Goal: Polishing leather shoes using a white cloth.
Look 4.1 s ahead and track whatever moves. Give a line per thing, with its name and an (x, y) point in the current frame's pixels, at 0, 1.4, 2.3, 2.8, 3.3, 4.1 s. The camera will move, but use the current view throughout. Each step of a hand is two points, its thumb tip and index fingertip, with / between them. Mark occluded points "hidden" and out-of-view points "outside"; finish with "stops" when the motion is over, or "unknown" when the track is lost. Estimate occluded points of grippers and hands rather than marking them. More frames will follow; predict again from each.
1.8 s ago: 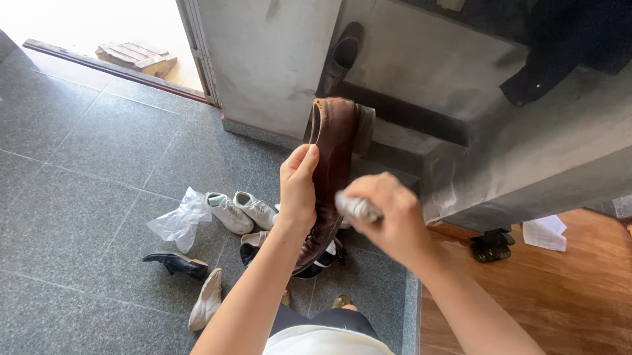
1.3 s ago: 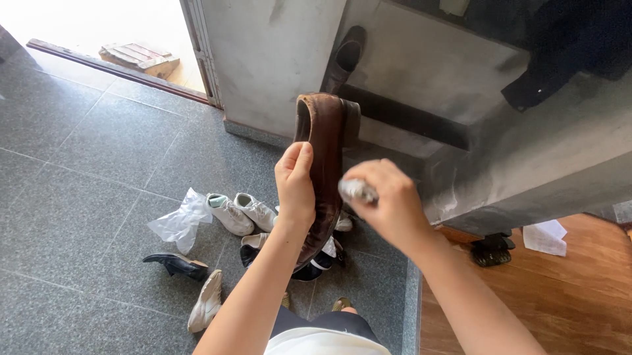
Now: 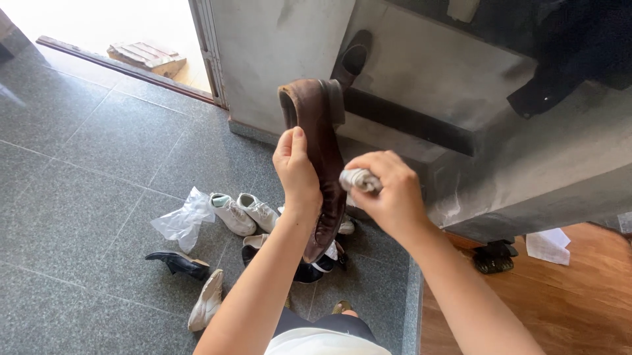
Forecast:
brown leather shoe: (322, 166) (348, 178) (424, 197) (521, 233) (573, 226) (564, 228)
white polishing cloth: (359, 181) (379, 171) (477, 163) (589, 194) (618, 232) outside
left hand: (298, 131)/(311, 137) (334, 152)/(339, 164) (416, 194)/(412, 198) (527, 209)/(515, 211) (577, 193)/(583, 189) (569, 206)/(561, 213)
right hand: (350, 187)/(350, 168) (366, 174)/(373, 158) (463, 167)/(467, 154) (595, 185)/(597, 180) (599, 224)/(623, 214) (621, 208)/outside

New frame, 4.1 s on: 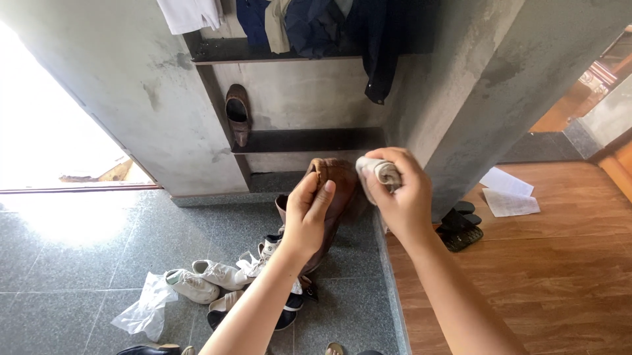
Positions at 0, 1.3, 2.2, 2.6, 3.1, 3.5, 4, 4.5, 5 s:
brown leather shoe: (336, 205) (312, 214) (313, 207) (313, 215) (316, 200) (332, 186) (340, 173) stops
white polishing cloth: (378, 175) (356, 216) (352, 216) (351, 204) (348, 198) (348, 200) (326, 236) (347, 215) (361, 201)
left hand: (329, 185)/(330, 193) (300, 174)/(291, 205) (293, 174)/(284, 206) (296, 182)/(283, 210) (326, 212)/(295, 181) (317, 208)/(307, 193) (304, 201)/(301, 190) stops
right hand: (370, 170)/(377, 156) (342, 217)/(345, 204) (334, 212)/(343, 196) (339, 201)/(338, 190) (341, 203)/(338, 194) (338, 205)/(335, 194) (315, 237)/(319, 224) (333, 219)/(340, 206) (348, 199)/(352, 190)

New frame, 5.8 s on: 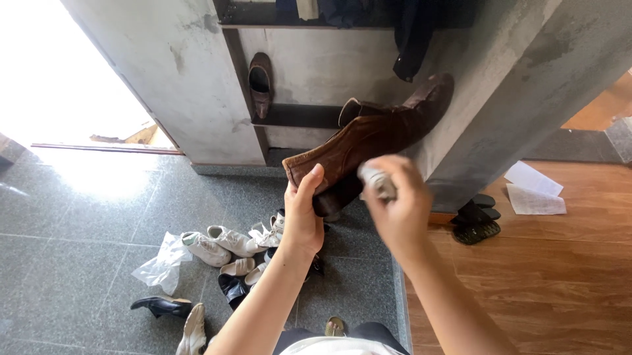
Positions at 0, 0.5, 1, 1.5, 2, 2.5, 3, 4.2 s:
brown leather shoe: (367, 140) (362, 140) (365, 137) (373, 139) (372, 145) (372, 152) (362, 157) (265, 137)
white polishing cloth: (376, 182) (387, 173) (404, 159) (369, 169) (362, 184) (362, 180) (370, 168) (252, 175)
left hand: (317, 168)/(320, 155) (313, 172)/(316, 158) (312, 171)/(317, 158) (322, 175)/(322, 162) (322, 177)/(322, 165) (333, 182)/(328, 165) (330, 183)/(324, 168) (222, 164)/(232, 157)
right hand: (369, 172)/(376, 160) (380, 166)/(387, 155) (394, 155)/(400, 144) (362, 160)/(371, 146) (354, 173)/(361, 160) (355, 173)/(358, 159) (364, 163)/(366, 152) (255, 173)/(246, 152)

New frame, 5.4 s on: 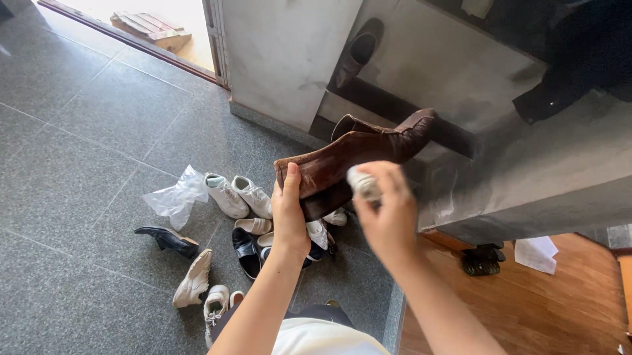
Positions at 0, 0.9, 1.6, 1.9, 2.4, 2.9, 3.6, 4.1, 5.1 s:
brown leather shoe: (352, 158) (363, 134) (358, 170) (354, 187) (357, 197) (373, 212) (352, 176) (358, 177) (360, 186)
white polishing cloth: (363, 183) (385, 179) (397, 209) (395, 225) (391, 188) (386, 168) (378, 203) (399, 186) (432, 177)
left hand: (289, 167)/(303, 161) (345, 196)/(315, 167) (368, 144)/(355, 136) (356, 165)/(331, 151) (353, 170)/(343, 159) (379, 194)/(361, 163) (362, 154)/(333, 143) (368, 154)/(335, 136) (376, 210)/(367, 148)
right hand: (358, 189)/(361, 170) (391, 158)/(382, 156) (370, 219)/(393, 188) (374, 232)/(381, 205) (385, 186)/(389, 168) (383, 173)/(386, 149) (372, 209)/(375, 185) (393, 185)/(396, 167) (420, 164)/(429, 154)

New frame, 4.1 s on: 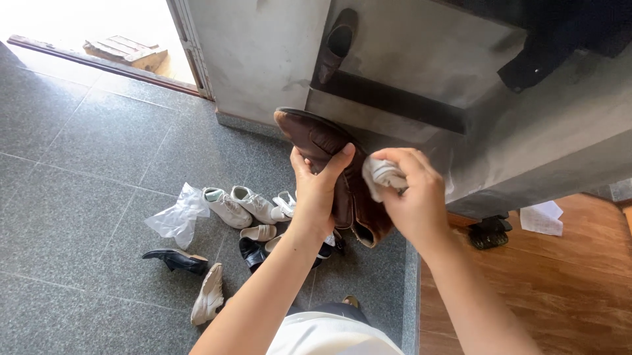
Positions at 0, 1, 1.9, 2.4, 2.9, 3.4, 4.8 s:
brown leather shoe: (341, 173) (343, 180) (322, 153) (346, 142) (353, 119) (373, 82) (365, 53)
white polishing cloth: (382, 176) (411, 164) (359, 141) (415, 147) (397, 138) (387, 108) (381, 74)
left hand: (346, 149)/(313, 134) (365, 201)/(347, 142) (299, 162)/(264, 162) (313, 158)/(341, 153) (335, 142)/(338, 135) (352, 106)/(351, 97) (355, 76)/(357, 73)
right hand: (376, 175)/(377, 157) (397, 153)/(405, 141) (354, 148)/(352, 125) (394, 151)/(403, 132) (382, 141)/(386, 127) (380, 108)/(380, 107) (374, 72)/(375, 73)

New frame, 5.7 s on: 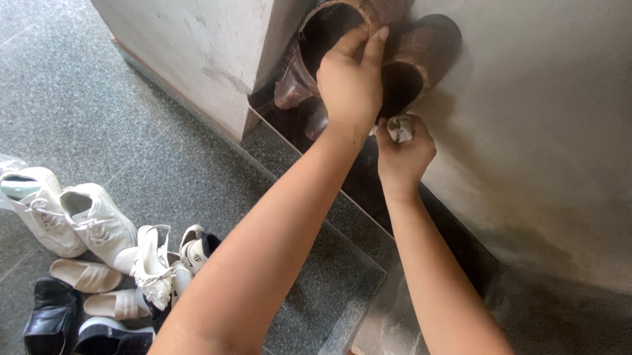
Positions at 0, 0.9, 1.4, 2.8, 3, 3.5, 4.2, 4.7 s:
white polishing cloth: (398, 129) (208, 303) outside (115, 283) (110, 291) outside outside hidden
black leather loafer: (51, 318) (51, 318) (51, 318) (115, 271) (113, 273) outside outside hidden
left hand: (380, 30)/(369, 27) (187, 308)/(187, 284) outside (65, 343)/(67, 335) (45, 351)/(49, 342) outside unknown
right hand: (384, 119)/(394, 122) (241, 278)/(226, 245) outside (110, 273)/(111, 272) (105, 279)/(107, 280) outside unknown

